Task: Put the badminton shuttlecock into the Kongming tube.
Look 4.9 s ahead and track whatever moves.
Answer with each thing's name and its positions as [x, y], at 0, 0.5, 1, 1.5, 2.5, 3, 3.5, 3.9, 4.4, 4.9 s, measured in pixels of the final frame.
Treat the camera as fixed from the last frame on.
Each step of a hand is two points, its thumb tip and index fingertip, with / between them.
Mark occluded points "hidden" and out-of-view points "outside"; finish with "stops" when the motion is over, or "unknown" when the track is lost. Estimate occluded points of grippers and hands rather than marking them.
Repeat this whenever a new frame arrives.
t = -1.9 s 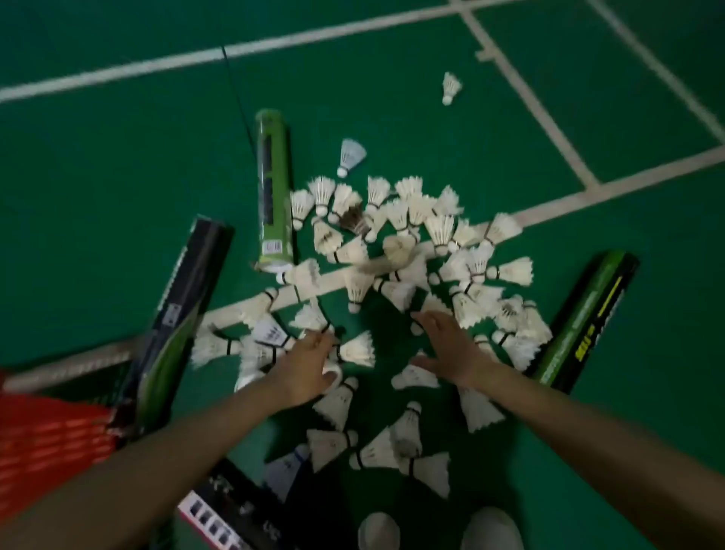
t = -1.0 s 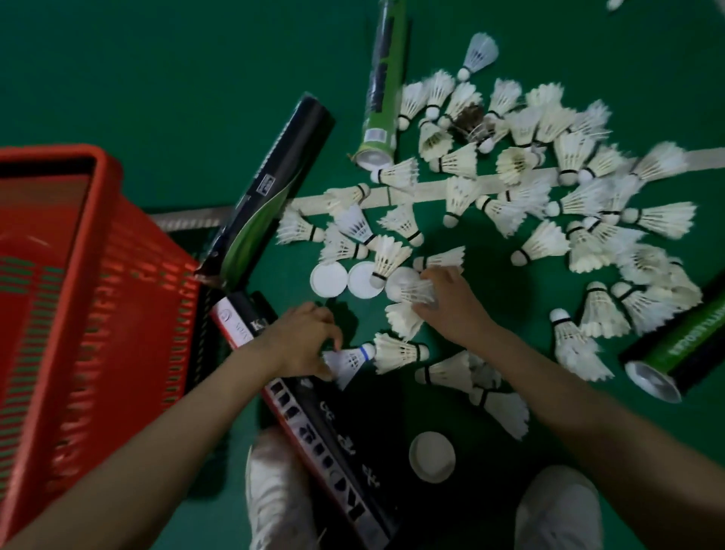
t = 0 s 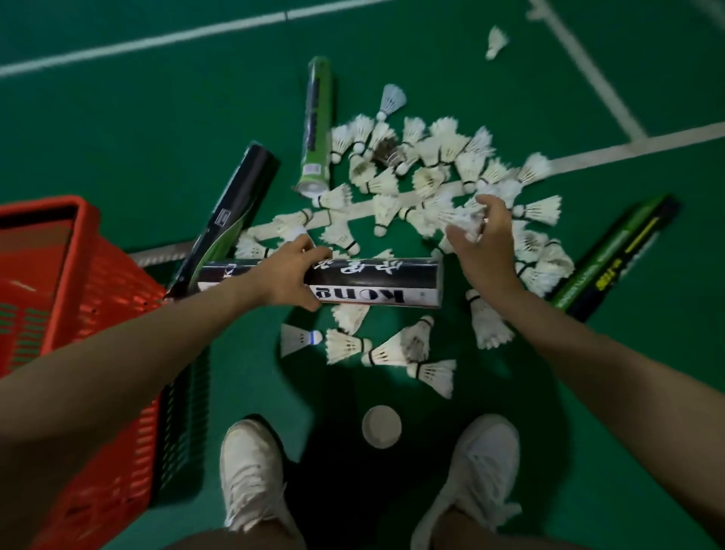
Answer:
black and white Kongming tube: [321, 282] [337, 244] [345, 216] [350, 229] [325, 269] [308, 283] [299, 293] [310, 282] [283, 296] [274, 308]
white feather shuttlecock: [464, 218] [501, 192] [435, 206] [416, 206] hidden hidden hidden hidden hidden hidden
white feather shuttlecock: [445, 245] [445, 245] hidden hidden hidden hidden [449, 233] [429, 221] hidden hidden
left hand: [317, 310]/[327, 254] [349, 263]/[336, 210] [357, 183]/[335, 200] [344, 209]/[359, 227] [363, 284]/[344, 239] [356, 295]/[332, 258] [351, 295]/[325, 260] [352, 295]/[330, 254] [337, 293]/[306, 258] [328, 303]/[293, 273]
right hand: [447, 226]/[471, 200] [489, 202]/[508, 195] [438, 202]/[427, 197] [396, 265]/[406, 221] [440, 200]/[446, 180] [446, 209]/[427, 219] [452, 231]/[454, 231] [439, 211]/[433, 203] [418, 206]/[412, 210] [393, 256]/[402, 236]

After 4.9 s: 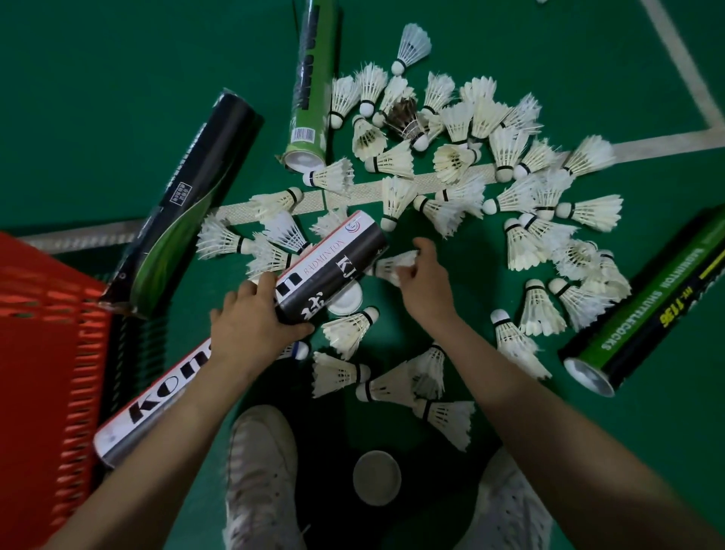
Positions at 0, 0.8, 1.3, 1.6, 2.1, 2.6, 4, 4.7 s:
black and white Kongming tube: [241, 338] [292, 327] [279, 332] [236, 351] [233, 358] [274, 351] [331, 347] [285, 340]
white feather shuttlecock: [393, 268] [494, 253] hidden hidden hidden hidden hidden hidden
white feather shuttlecock: [350, 330] [350, 330] [350, 330] [350, 330] [355, 335] [461, 248] hidden hidden
white feather shuttlecock: [523, 355] [523, 355] [523, 355] [523, 355] [523, 355] [523, 355] hidden [474, 305]
white feather shuttlecock: [507, 330] [507, 330] [507, 330] [507, 330] [507, 330] hidden hidden [457, 269]
left hand: [316, 326]/[272, 281] [354, 341]/[328, 278] [343, 343]/[310, 280] [313, 349]/[273, 297] [305, 348]/[262, 312] [342, 354]/[308, 300] [407, 358]/[373, 302] [354, 354]/[328, 290]
right hand: [403, 264]/[416, 237] [500, 248]/[493, 221] [451, 234]/[451, 207] [400, 265]/[394, 262] [369, 338]/[363, 312] [448, 257]/[465, 236] [498, 327]/[515, 292] [459, 269]/[457, 252]

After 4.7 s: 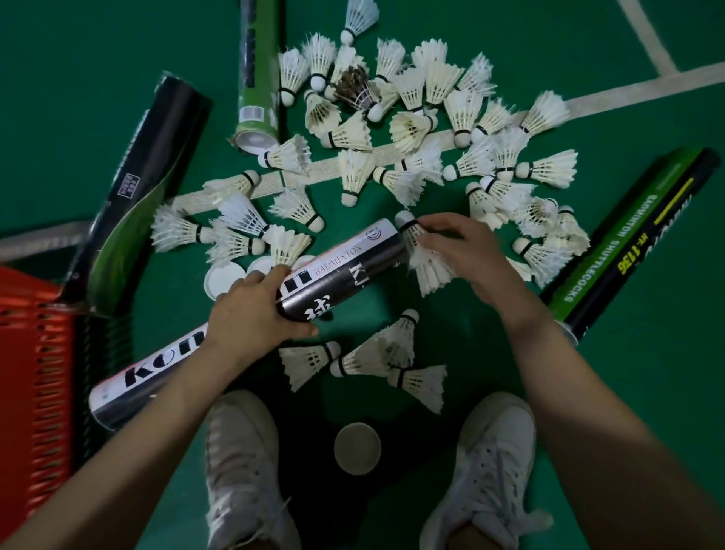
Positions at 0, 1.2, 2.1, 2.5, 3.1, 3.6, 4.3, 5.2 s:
black and white Kongming tube: [249, 323] [257, 310] [254, 322] [253, 326] [269, 308] [255, 309] [222, 345] [261, 331]
white feather shuttlecock: [431, 268] [412, 218] hidden hidden hidden hidden hidden hidden
white feather shuttlecock: [412, 235] [441, 284] [441, 284] [450, 250] [421, 222] [392, 206] hidden hidden
white feather shuttlecock: [399, 337] [399, 337] [399, 337] [399, 337] [399, 337] [399, 337] [399, 337] [416, 217]
left hand: [320, 331]/[291, 270] [309, 323]/[283, 263] [319, 325]/[294, 266] [320, 329]/[294, 272] [319, 325]/[294, 263] [314, 318]/[285, 258] [291, 338]/[261, 288] [321, 339]/[294, 283]
right hand: [417, 236]/[414, 219] [413, 207]/[417, 207] [437, 205]/[441, 203] [433, 268]/[463, 252] [418, 220]/[414, 203] [400, 182]/[393, 180] [420, 328]/[378, 289] [409, 225]/[416, 207]

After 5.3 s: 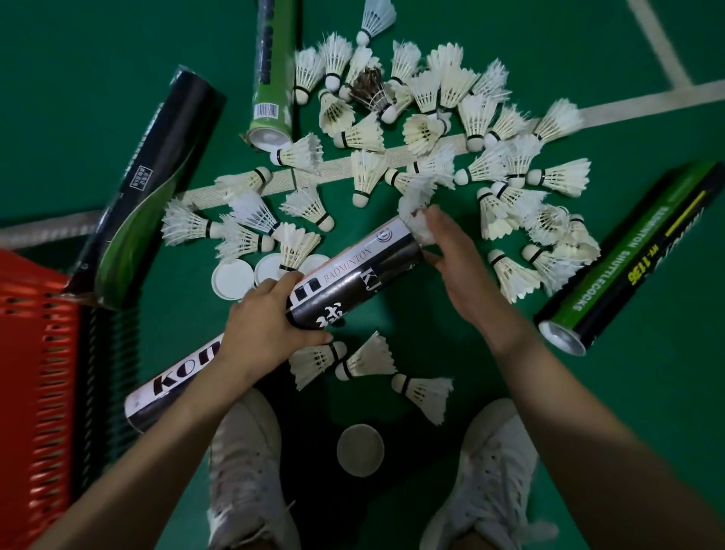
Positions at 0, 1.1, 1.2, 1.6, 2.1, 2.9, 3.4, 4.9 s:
black and white Kongming tube: [273, 323] [225, 339] [217, 349] [227, 350] [251, 332] [287, 298] [301, 309] [276, 291]
white feather shuttlecock: [367, 358] [367, 358] [367, 358] [371, 333] [426, 258] [430, 187] hidden hidden
white feather shuttlecock: [513, 276] [513, 276] [513, 276] [513, 276] [513, 276] [513, 276] [488, 266] hidden
left hand: [332, 336]/[304, 276] [293, 335]/[259, 284] [288, 344]/[253, 290] [298, 347]/[264, 296] [311, 342]/[284, 281] [352, 305]/[328, 243] [368, 316]/[348, 255] [346, 292]/[314, 235]
right hand: [423, 206]/[406, 211] [364, 269]/[373, 253] [354, 329]/[362, 298] [371, 346]/[371, 316] [412, 244]/[416, 241] [452, 178]/[422, 191] [486, 287]/[503, 264] [473, 224]/[490, 198]

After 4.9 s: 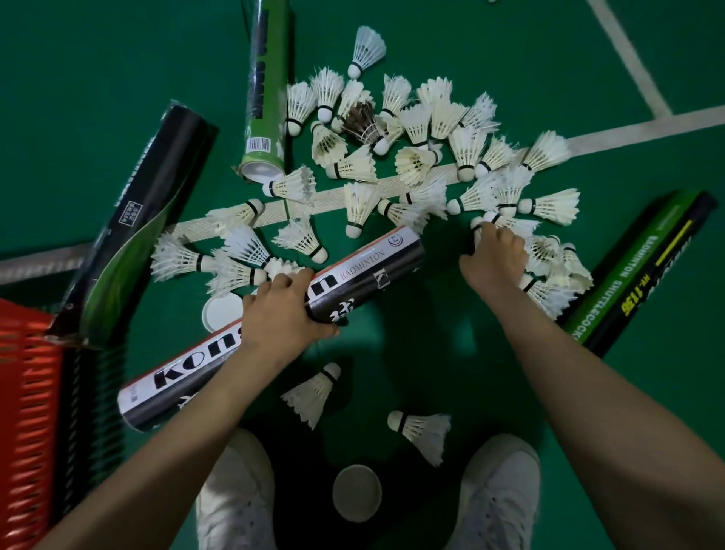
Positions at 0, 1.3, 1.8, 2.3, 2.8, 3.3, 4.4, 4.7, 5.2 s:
black and white Kongming tube: [271, 328] [265, 342] [212, 368] [197, 398] [211, 399] [241, 376] [229, 351] [209, 331] [179, 353]
white feather shuttlecock: [312, 395] [312, 395] [312, 395] [311, 396] [382, 310] [414, 266] hidden hidden hidden
white feather shuttlecock: [301, 238] [301, 238] [301, 238] [301, 238] [301, 238] [301, 238] [301, 238] [301, 238] [330, 231]
left hand: [342, 328]/[309, 269] [326, 355]/[297, 287] [287, 354]/[247, 300] [267, 391]/[229, 337] [283, 392]/[247, 336] [309, 373]/[271, 320] [294, 345]/[254, 294] [260, 327]/[215, 290] [244, 328]/[199, 298]
right hand: [468, 255]/[484, 227] [398, 204]/[358, 235] [364, 269]/[357, 278] [335, 393]/[312, 364] [397, 343]/[386, 282] [410, 253]/[428, 256] [364, 231]/[352, 235] [325, 249]/[318, 211] [330, 227]/[336, 221]

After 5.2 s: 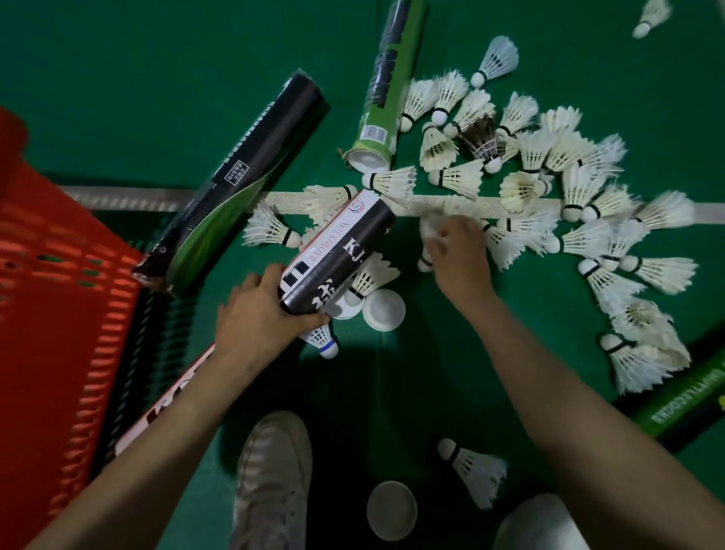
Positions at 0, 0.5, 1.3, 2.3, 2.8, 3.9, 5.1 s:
black and white Kongming tube: [261, 325] [308, 339] [314, 345] [305, 328] [320, 344] [310, 348] [209, 382]
white feather shuttlecock: [431, 240] [477, 240] hidden hidden hidden hidden hidden
white feather shuttlecock: [460, 208] [460, 208] [460, 208] [482, 238] [501, 256] hidden [447, 253]
left hand: [329, 318]/[287, 275] [369, 360]/[333, 288] [389, 356]/[358, 284] [374, 340]/[343, 278] [386, 361]/[360, 283] [378, 361]/[352, 286] [283, 369]/[243, 318]
right hand: [431, 237]/[436, 231] [478, 241]/[472, 233] [493, 270]/[499, 249] [496, 229]/[500, 201] [520, 253]/[519, 223] [490, 278]/[495, 247] [380, 328]/[402, 288]

